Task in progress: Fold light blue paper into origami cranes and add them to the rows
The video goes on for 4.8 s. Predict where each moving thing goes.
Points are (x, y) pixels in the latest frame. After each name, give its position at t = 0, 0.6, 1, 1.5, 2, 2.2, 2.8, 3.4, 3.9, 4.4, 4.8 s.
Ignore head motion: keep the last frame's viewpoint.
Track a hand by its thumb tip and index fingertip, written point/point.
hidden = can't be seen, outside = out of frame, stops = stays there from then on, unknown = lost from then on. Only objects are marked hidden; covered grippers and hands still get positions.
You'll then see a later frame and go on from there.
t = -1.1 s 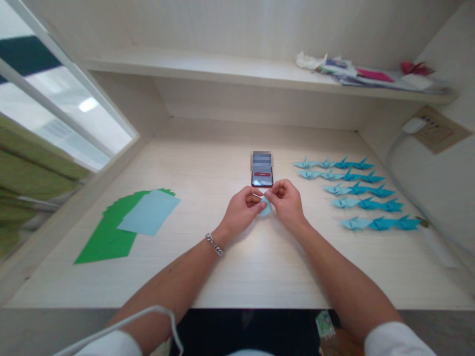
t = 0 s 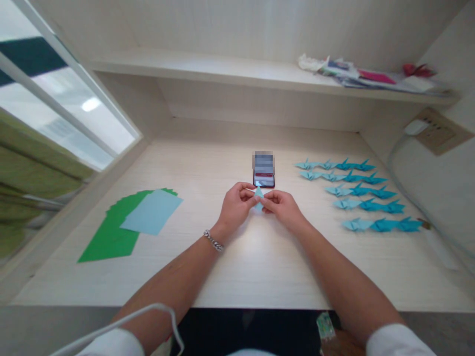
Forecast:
left hand: (262, 198)/(256, 190) (264, 195)/(264, 198) (263, 196)/(262, 197) (263, 194)/(258, 190) (262, 199)/(257, 190) (262, 199)/(257, 189) (262, 200)/(258, 195) (259, 201)/(261, 197) (263, 198)/(252, 192) (264, 199)/(262, 194) (261, 197)/(259, 190)
right hand: (259, 200)/(262, 201) (261, 198)/(263, 200) (258, 204)/(261, 200) (264, 197)/(265, 191) (265, 197)/(266, 188) (265, 197)/(266, 189) (265, 198)/(268, 193) (264, 200)/(268, 195) (262, 198)/(267, 194) (263, 196)/(261, 191) (266, 194)/(267, 190)

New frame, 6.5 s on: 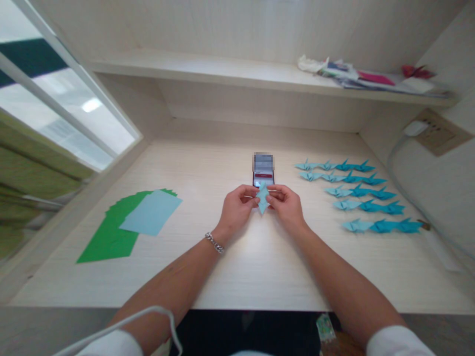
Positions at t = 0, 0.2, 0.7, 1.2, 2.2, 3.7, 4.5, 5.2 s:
right hand: (266, 197)/(267, 189) (266, 198)/(268, 189) (267, 195)/(264, 196) (264, 201)/(269, 197) (258, 209)/(263, 196) (265, 198)/(263, 199) (265, 198)/(263, 190) (262, 202)/(262, 200)

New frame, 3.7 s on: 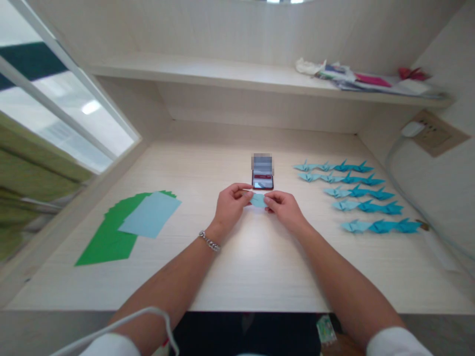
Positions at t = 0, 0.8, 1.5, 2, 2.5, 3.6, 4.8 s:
left hand: (255, 194)/(253, 189) (261, 199)/(259, 191) (262, 203)/(260, 202) (262, 202)/(261, 200) (262, 203)/(263, 202) (261, 202)/(262, 198) (262, 203)/(261, 198)

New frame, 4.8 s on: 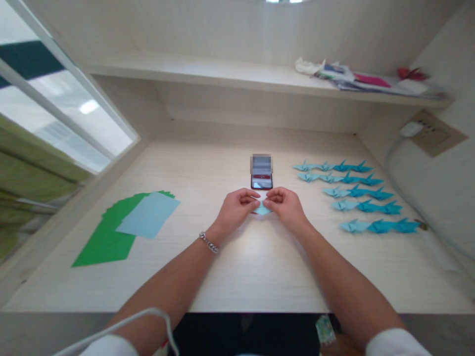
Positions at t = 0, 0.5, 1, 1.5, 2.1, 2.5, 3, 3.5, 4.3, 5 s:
light blue folded paper: (262, 208) (261, 207) (259, 193) (259, 203) (261, 208) (262, 207) (261, 206) (261, 208) (261, 203) (263, 195)
left hand: (261, 203)/(260, 198) (260, 203)/(257, 198) (260, 199)/(259, 194) (258, 199)/(258, 192) (261, 204)/(261, 201) (261, 205)/(262, 202) (260, 204)/(260, 198) (260, 203)/(257, 196) (256, 197)/(252, 184) (262, 203)/(259, 193)
right hand: (263, 203)/(267, 197) (263, 200)/(264, 193) (262, 196)/(257, 195) (262, 201)/(262, 202) (263, 204)/(262, 200) (263, 202)/(262, 200) (265, 202)/(262, 202) (262, 204)/(266, 198) (266, 199)/(264, 193) (262, 199)/(267, 202)

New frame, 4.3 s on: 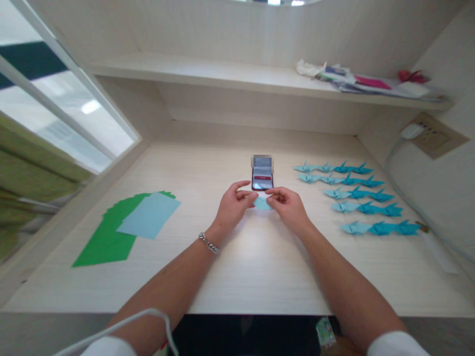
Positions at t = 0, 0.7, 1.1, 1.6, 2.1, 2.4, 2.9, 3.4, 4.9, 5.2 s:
light blue folded paper: (262, 204) (264, 196) (261, 198) (262, 200) (262, 207) (263, 208) (264, 208) (262, 207) (259, 189) (260, 191)
left hand: (258, 198)/(253, 185) (264, 204)/(260, 194) (262, 204)/(262, 194) (262, 202)/(261, 197) (262, 206)/(261, 204) (261, 206)/(262, 204) (260, 206)/(262, 205) (261, 205)/(261, 201) (251, 192)/(249, 186) (262, 203)/(263, 194)
right hand: (267, 200)/(265, 194) (263, 200)/(268, 203) (265, 201)/(261, 194) (265, 201)/(263, 196) (263, 207)/(262, 204) (265, 207)/(263, 202) (265, 203)/(265, 201) (264, 204)/(264, 201) (274, 194)/(270, 188) (262, 198)/(260, 191)

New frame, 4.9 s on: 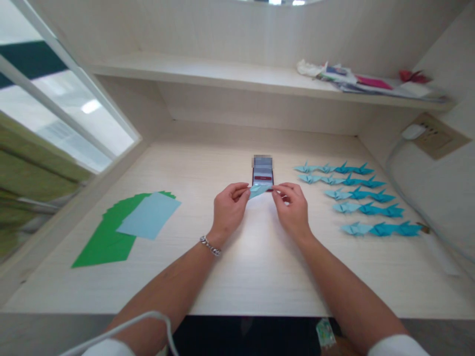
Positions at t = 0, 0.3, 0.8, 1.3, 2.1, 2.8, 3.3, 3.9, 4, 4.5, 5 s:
light blue folded paper: (259, 190) (260, 192) (261, 200) (263, 206) (262, 207) (263, 205) (261, 208) (259, 208) (260, 206) (260, 201) (264, 195)
left hand: (251, 192)/(249, 186) (262, 203)/(264, 195) (261, 203)/(263, 195) (263, 206)/(262, 203) (261, 207)/(261, 205) (261, 207)/(260, 201) (260, 207)/(256, 200) (259, 204)/(260, 192) (258, 199)/(258, 188) (259, 201)/(256, 189) (263, 203)/(261, 200)
right hand: (274, 194)/(270, 188) (262, 198)/(260, 191) (263, 203)/(261, 203) (263, 205)/(262, 203) (263, 208)/(263, 203) (266, 205)/(264, 200) (262, 206)/(266, 203) (263, 205)/(267, 201) (265, 203)/(267, 199) (264, 202)/(263, 201) (268, 197)/(269, 194)

